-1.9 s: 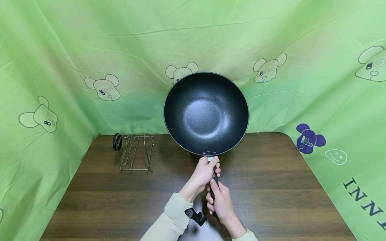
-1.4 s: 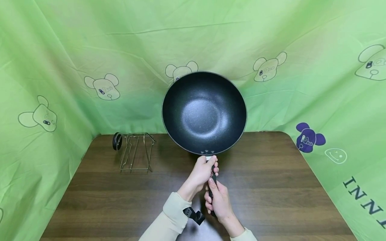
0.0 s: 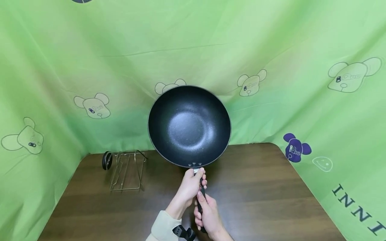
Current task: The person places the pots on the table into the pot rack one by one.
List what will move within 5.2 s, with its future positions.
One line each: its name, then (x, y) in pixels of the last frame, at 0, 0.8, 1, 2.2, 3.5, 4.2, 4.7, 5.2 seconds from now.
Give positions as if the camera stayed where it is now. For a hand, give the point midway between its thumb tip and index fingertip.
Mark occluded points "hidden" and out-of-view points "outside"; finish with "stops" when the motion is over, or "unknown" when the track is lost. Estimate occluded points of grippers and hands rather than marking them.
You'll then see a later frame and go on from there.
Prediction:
black wok with long handle: (189, 129) (186, 127) (185, 127) (182, 123) (171, 121) (166, 121) (163, 121) (160, 122)
left hand: (215, 171) (211, 171) (211, 170) (207, 167) (197, 167) (194, 167) (191, 167) (189, 167)
right hand: (207, 198) (203, 197) (202, 196) (199, 195) (190, 195) (187, 195) (184, 195) (182, 196)

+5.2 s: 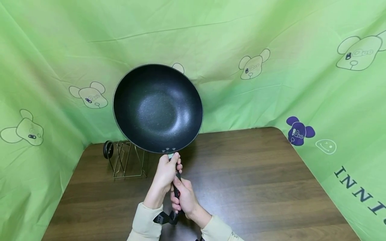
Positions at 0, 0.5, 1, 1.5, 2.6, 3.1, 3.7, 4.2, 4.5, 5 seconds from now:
black wok with long handle: (158, 111) (155, 112) (153, 111) (152, 111) (146, 113) (144, 114) (140, 115) (137, 119) (136, 118) (131, 121)
left hand: (189, 156) (187, 156) (185, 156) (184, 157) (181, 161) (180, 162) (178, 165) (177, 169) (176, 169) (176, 173)
right hand: (183, 184) (181, 184) (180, 185) (179, 185) (176, 188) (175, 188) (173, 191) (173, 196) (173, 196) (173, 201)

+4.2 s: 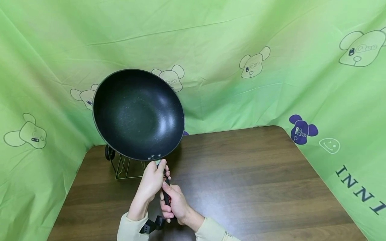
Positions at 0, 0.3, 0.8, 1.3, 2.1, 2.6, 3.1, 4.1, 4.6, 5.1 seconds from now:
black wok with long handle: (139, 117) (137, 116) (133, 120) (131, 119) (127, 118) (122, 116) (121, 116) (115, 116) (112, 115) (111, 115)
left hand: (177, 165) (176, 165) (176, 169) (174, 169) (172, 169) (170, 170) (169, 171) (165, 173) stops
right hand: (172, 191) (172, 191) (172, 196) (171, 195) (171, 196) (170, 196) (169, 197) (167, 199) stops

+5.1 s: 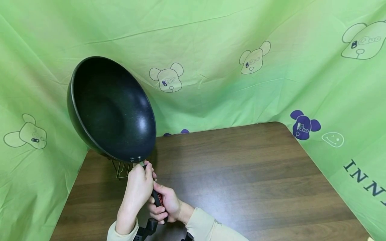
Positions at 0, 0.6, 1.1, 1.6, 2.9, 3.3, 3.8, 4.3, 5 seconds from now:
black wok with long handle: (112, 112) (108, 111) (105, 111) (101, 110) (97, 110) (97, 111) (96, 114) (101, 117) (107, 122)
left hand: (162, 168) (160, 168) (157, 168) (154, 169) (149, 166) (147, 168) (144, 166) (145, 169) (148, 173)
right hand: (165, 193) (164, 193) (161, 193) (159, 193) (156, 193) (155, 193) (151, 192) (151, 194) (153, 197)

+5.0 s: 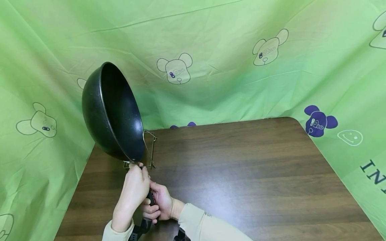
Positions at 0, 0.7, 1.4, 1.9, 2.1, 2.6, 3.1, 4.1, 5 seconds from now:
black wok with long handle: (113, 114) (120, 115) (128, 118) (133, 122) (133, 125) (134, 125) (139, 125) stops
left hand: (154, 167) (157, 168) (161, 170) (163, 172) stops
right hand: (159, 191) (161, 193) (164, 195) (166, 196) (167, 197) (167, 197) (168, 195) (166, 194) (160, 188)

